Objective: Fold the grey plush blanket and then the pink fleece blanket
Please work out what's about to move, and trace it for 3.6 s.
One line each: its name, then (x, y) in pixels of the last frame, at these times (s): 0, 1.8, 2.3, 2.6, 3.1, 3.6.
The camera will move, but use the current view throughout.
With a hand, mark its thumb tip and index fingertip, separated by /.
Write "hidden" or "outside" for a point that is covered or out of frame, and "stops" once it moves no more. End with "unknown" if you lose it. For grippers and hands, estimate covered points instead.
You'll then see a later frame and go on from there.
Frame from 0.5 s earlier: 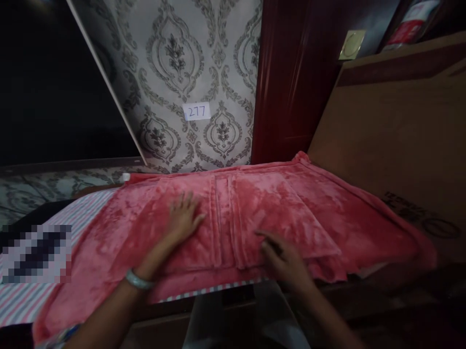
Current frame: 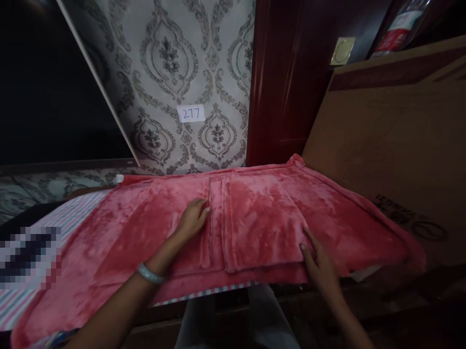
folded pink fleece blanket: (217, 223) (221, 226) (212, 227) (176, 226) (176, 238) (181, 238)
left hand: (208, 208)/(210, 200) (270, 237)/(274, 215) (263, 229)/(264, 210) (177, 225)/(173, 219) (110, 266)/(117, 258) (122, 267)/(121, 259)
right hand: (302, 245)/(302, 230) (297, 194)/(283, 195) unknown

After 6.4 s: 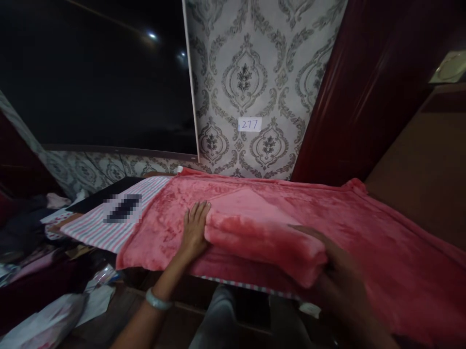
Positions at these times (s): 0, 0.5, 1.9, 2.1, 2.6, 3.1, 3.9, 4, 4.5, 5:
folded pink fleece blanket: (258, 228) (299, 204) (257, 223) stops
left hand: (209, 233)/(209, 208) (218, 179)/(210, 178) (237, 228)/(235, 209) (237, 227)/(235, 209) (235, 228)/(230, 210) (267, 203)/(260, 189) (268, 207)/(263, 196) (268, 206)/(263, 195) (227, 193)/(224, 189) (229, 193)/(222, 189)

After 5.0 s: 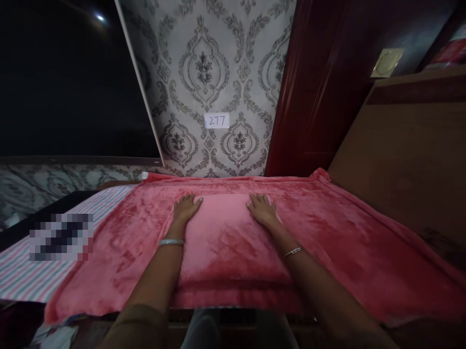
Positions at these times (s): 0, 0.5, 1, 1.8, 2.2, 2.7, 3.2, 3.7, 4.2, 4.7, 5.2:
right hand: (245, 204)/(247, 195) (245, 202)/(245, 195) (259, 199)/(259, 194) (246, 232)/(243, 217) (267, 236)/(267, 221) (227, 248)/(218, 228) (263, 219)/(263, 207) (242, 218)/(243, 204) (236, 230)/(233, 215) (235, 230)/(233, 215) (217, 222)/(211, 210)

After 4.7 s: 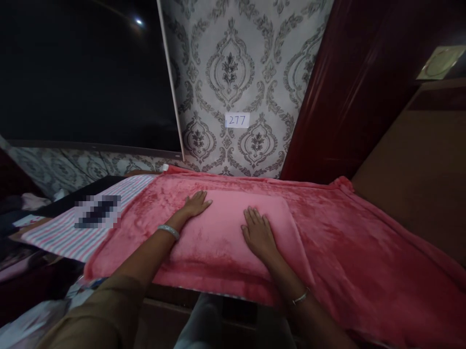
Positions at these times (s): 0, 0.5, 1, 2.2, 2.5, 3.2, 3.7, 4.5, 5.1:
left hand: (210, 202)/(206, 194) (220, 235)/(209, 215) (221, 234)/(210, 215) (200, 232)/(197, 220) (227, 262)/(227, 238) (198, 256)/(197, 238) (186, 231)/(181, 220) (187, 242)/(178, 221) (186, 235)/(181, 216)
right hand: (246, 227)/(245, 212) (229, 217)/(224, 205) (257, 200)/(260, 193) (271, 233)/(270, 216) (237, 250)/(232, 231) (299, 259)/(302, 238) (300, 247)/(301, 231) (300, 254)/(302, 234) (298, 248)/(298, 227)

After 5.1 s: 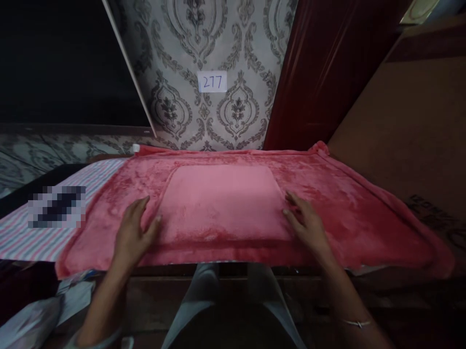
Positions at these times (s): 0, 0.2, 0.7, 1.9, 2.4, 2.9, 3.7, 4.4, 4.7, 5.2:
left hand: (166, 217)/(158, 199) (206, 236)/(210, 214) (206, 250)/(210, 228) (195, 243)/(195, 221) (192, 239)/(189, 219) (252, 248)/(255, 223) (252, 246)/(256, 223) (183, 238)/(180, 216) (178, 241)/(178, 219) (158, 244)/(168, 218)
right hand: (279, 210)/(279, 192) (239, 216)/(223, 204) (211, 186)/(207, 175) (187, 176)/(186, 171) (203, 191)/(198, 179) (243, 190)/(238, 179) (294, 198)/(293, 185) (284, 221)/(286, 203) (287, 221)/(287, 208) (283, 222)/(284, 207)

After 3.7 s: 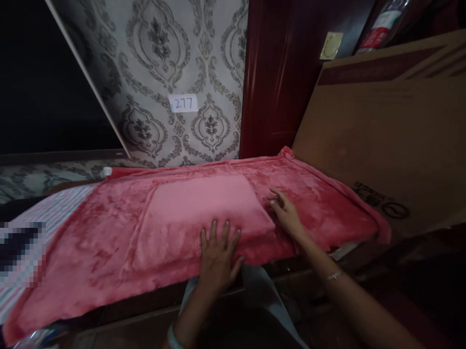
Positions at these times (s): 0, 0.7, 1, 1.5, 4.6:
left hand: (238, 254)/(240, 230) (168, 260)/(162, 238) (162, 265)/(162, 241) (139, 273)/(150, 242) (240, 246)/(245, 242)
right hand: (269, 201)/(268, 189) (265, 223)/(265, 206) (267, 223)/(267, 210) (263, 224)/(264, 211) unknown

